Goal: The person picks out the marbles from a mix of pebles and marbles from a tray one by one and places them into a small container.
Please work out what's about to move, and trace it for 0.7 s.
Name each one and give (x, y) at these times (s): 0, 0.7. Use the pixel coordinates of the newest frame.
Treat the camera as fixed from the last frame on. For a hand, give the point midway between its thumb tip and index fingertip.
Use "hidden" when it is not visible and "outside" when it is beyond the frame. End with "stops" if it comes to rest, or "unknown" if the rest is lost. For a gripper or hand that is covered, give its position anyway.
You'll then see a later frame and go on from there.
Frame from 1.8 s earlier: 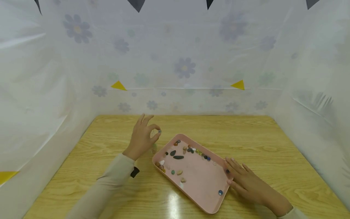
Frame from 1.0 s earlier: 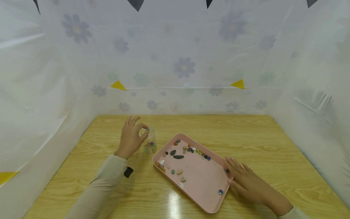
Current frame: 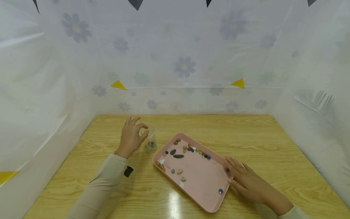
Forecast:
left hand: (150, 130) (157, 125)

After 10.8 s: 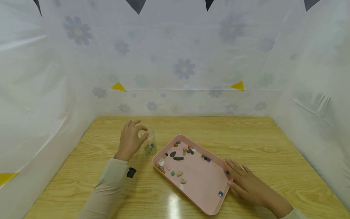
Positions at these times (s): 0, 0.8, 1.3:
left hand: (149, 132) (151, 131) (177, 134)

